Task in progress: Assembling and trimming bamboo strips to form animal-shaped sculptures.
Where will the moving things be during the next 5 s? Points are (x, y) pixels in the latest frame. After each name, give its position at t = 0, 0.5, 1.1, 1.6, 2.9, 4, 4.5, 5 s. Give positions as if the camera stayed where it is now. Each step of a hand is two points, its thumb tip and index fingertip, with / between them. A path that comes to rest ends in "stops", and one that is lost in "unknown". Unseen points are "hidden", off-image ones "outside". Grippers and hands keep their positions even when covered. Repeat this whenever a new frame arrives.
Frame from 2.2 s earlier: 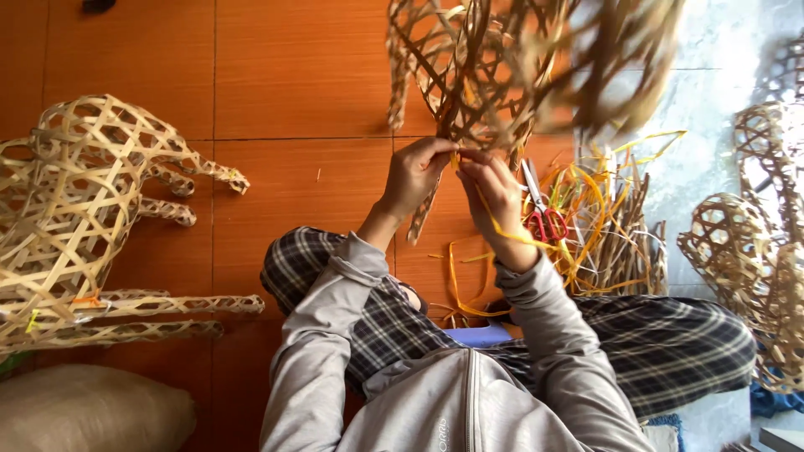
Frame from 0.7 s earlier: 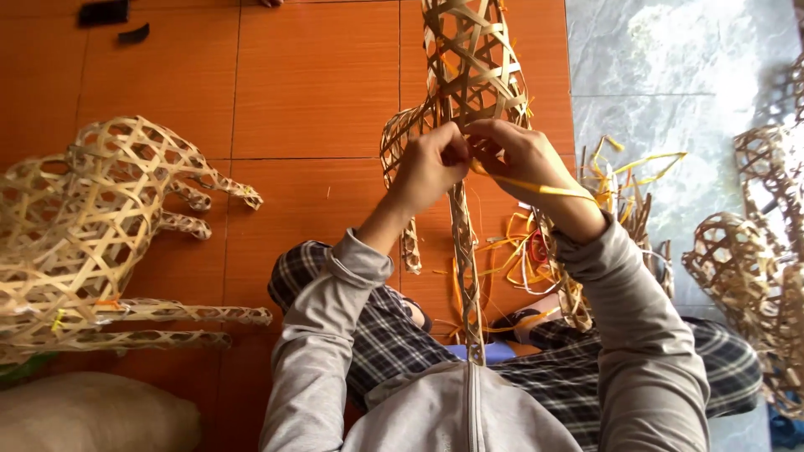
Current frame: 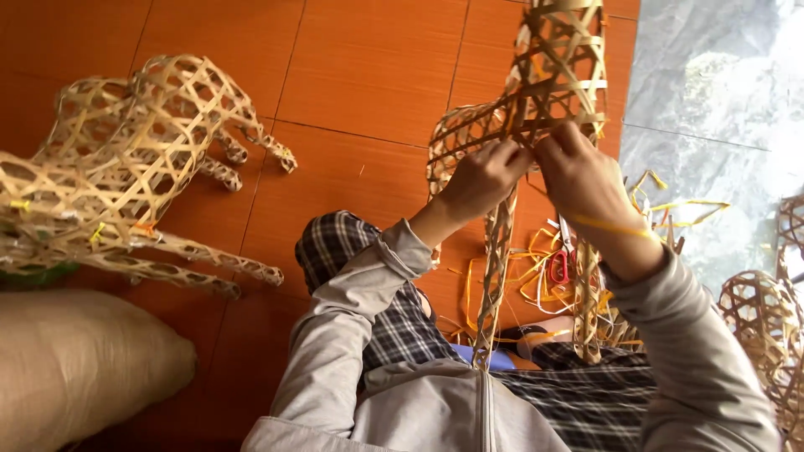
woven bamboo animal figure: (528, 119) (522, 122) (509, 112) (459, 132) (575, 101) (555, 179) (558, 158) (558, 158)
yellow tying strip: (603, 226) (576, 193) (571, 212) (587, 207) (580, 221) (523, 205) (535, 212) hidden
left hand: (519, 157)/(520, 152) (524, 167)/(512, 176) (523, 157)/(522, 158) (502, 141)/(499, 146) (500, 188)/(503, 179) (485, 180)/(487, 160) (467, 182)/(465, 165) (486, 245)/(485, 241)
right hand: (540, 165)/(539, 153) (552, 158)/(557, 158) (524, 166)/(533, 156) (539, 160)/(546, 154) (556, 193)/(561, 192) (529, 213)/(545, 204) (533, 228)/(547, 223) (490, 246)/(497, 226)

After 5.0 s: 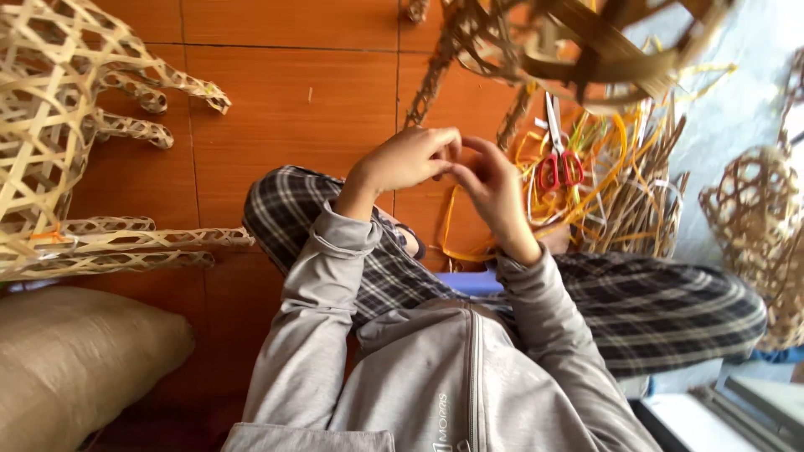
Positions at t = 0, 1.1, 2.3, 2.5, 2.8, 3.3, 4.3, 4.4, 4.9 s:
woven bamboo animal figure: (540, 44) (540, 44) (548, 3) (540, 14) (535, 27) (529, 20) (503, 56) (504, 54) (512, 47)
yellow tying strip: hidden (466, 87) hidden hidden hidden (484, 100) hidden hidden hidden
left hand: (452, 167)/(451, 162) (455, 86)/(460, 81) (465, 81)/(478, 72) (465, 86)/(480, 75) (459, 87)/(472, 78) (443, 116)/(446, 115) (437, 94)/(440, 76) (438, 92)/(440, 77) (447, 89)/(452, 64)
right hand: (457, 167)/(462, 142) (479, 102)/(477, 109) (466, 97)/(476, 63) (469, 88)/(477, 68) (469, 98)/(476, 71) (462, 125)/(461, 114) (484, 81)/(478, 76) (494, 94)/(489, 89) (544, 170)/(538, 162)

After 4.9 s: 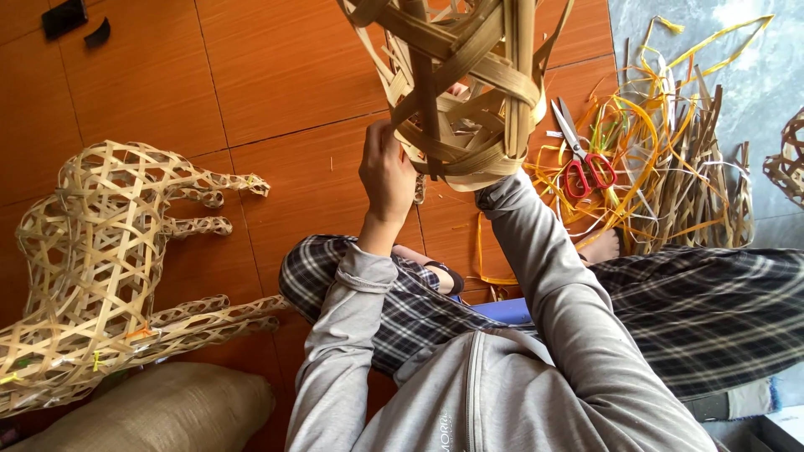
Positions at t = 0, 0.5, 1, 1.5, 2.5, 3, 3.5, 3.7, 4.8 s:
woven bamboo animal figure: (459, 88) (465, 91) (473, 92) (472, 69) (478, 50) (497, 31) (459, 48) (461, 40) (425, 68)
yellow tying strip: hidden hidden hidden hidden (513, 193) (548, 148) (549, 131) (537, 117) (500, 108)
left hand: (408, 142)/(403, 121) (410, 142)/(400, 131) (406, 142)/(406, 129) (401, 141)/(399, 140) (460, 152)/(452, 145) (475, 102)/(476, 93) (472, 94)/(461, 95) (470, 101)/(459, 99) (425, 107)/(414, 124)
right hand: (530, 187)/(523, 181) (538, 207)/(530, 199) (455, 149)/(448, 141) (444, 147)/(437, 140) (462, 161)/(466, 154) (488, 106)/(465, 87) (482, 115)/(480, 113) (471, 109)/(468, 97) (464, 87)/(463, 76)

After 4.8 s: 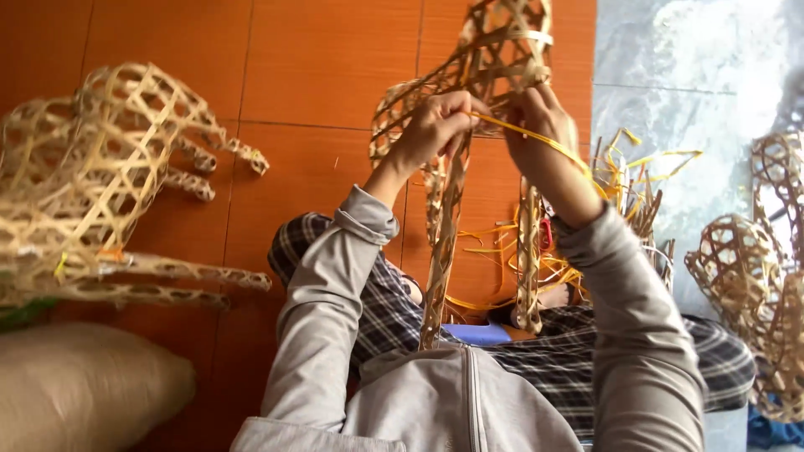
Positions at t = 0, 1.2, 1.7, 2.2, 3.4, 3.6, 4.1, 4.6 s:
woven bamboo animal figure: (480, 88) (503, 94) (515, 95) (524, 96) (504, 98) (515, 99) (509, 69) (494, 96)
yellow tying strip: (534, 136) (470, 122) (472, 120) (472, 116) (463, 122) (464, 123) (504, 152) (435, 209)
left hand: (473, 117)/(458, 129) (462, 118)/(458, 116) (466, 118)/(470, 113) (461, 125)/(462, 73) (446, 113)/(458, 84) (441, 116)/(448, 97) (444, 173)/(444, 143) (434, 154)/(434, 132)
right hand: (510, 111)/(513, 101) (464, 144)/(466, 142) (475, 128)/(478, 122) (467, 128)/(470, 116) (470, 137)/(467, 132) (468, 146)/(463, 137) (536, 212)/(538, 211) (474, 280)/(457, 263)

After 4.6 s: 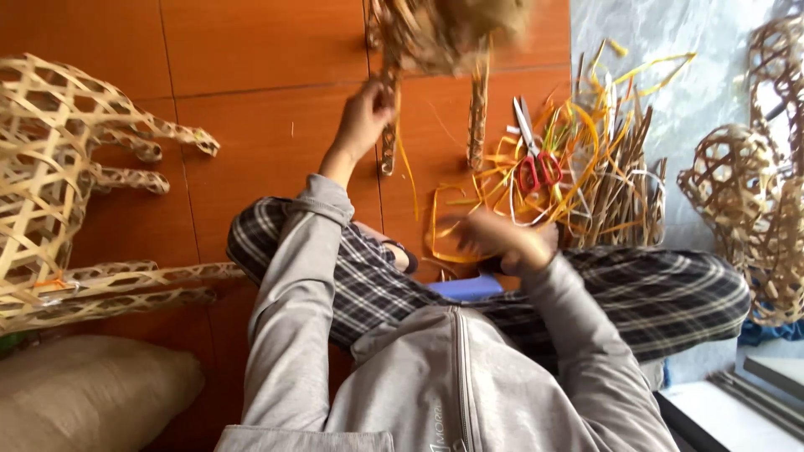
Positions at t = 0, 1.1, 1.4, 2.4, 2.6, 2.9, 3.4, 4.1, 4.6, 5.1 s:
woven bamboo animal figure: (440, 31) outside stops
yellow tying strip: (407, 169) (422, 154) (419, 158) (415, 168) (418, 186) (418, 186) hidden hidden hidden hidden
red-handled scissors: (534, 157) (553, 150) (526, 171) (386, 80) (430, 123) (454, 149) (456, 126) (465, 144) (445, 154) (451, 163)
yellow tying strip: (435, 226) (435, 226) (435, 226) (435, 226) (435, 226) (435, 226) (470, 241) (468, 239) (463, 233) (457, 230)
left hand: (397, 106)/(391, 82) (424, 92)/(434, 104) (426, 89)/(432, 107) (412, 108)/(408, 107) (388, 134)/(377, 149) (384, 161)/(376, 170) (435, 230)/(432, 228) (433, 225)/(425, 220) (390, 228)/(383, 225) (427, 198)/(420, 198)
right hand: (462, 236)/(442, 220) (546, 152)/(550, 149) (526, 159)/(526, 160) (439, 107)/(444, 118) (455, 160)/(462, 152) (458, 189)/(472, 174) (453, 164)/(466, 151) (461, 177)/(475, 179) (433, 178)/(441, 177) (453, 173)/(449, 199)

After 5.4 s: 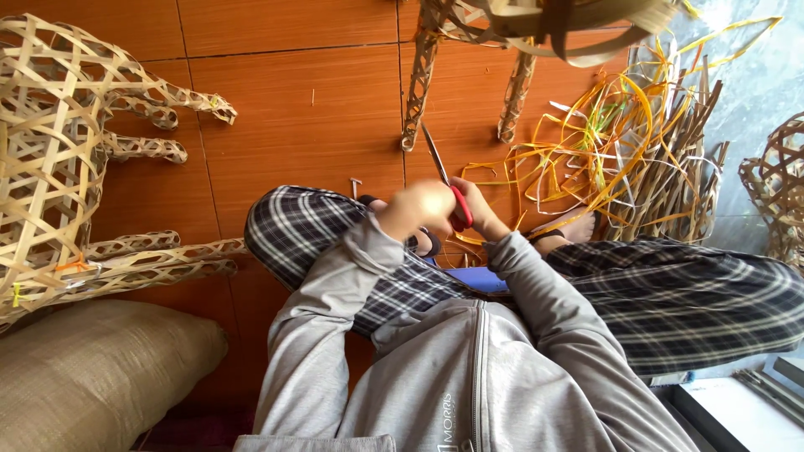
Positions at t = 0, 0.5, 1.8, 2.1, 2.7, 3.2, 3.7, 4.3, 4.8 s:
woven bamboo animal figure: (502, 23) (502, 23) (502, 23) (502, 23) outside outside outside outside (446, 19)
red-handled scissors: (450, 188) (435, 197) (432, 191) (440, 209) stops
left hand: (419, 167)/(412, 168) (386, 110)/(365, 116) (393, 99)/(376, 90) (398, 93)/(379, 65) (394, 90)/(376, 56) (394, 103)/(372, 71) (398, 82)/(402, 55) (375, 83)/(379, 84) (401, 108)/(414, 84)
right hand: (440, 182)/(440, 193) (429, 185)/(426, 206) (444, 206)/(439, 185) (452, 184)/(454, 176) (468, 117)/(466, 100) (476, 131)/(484, 84) (404, 182)/(408, 132) (418, 180)/(420, 144) (425, 182)/(424, 157)

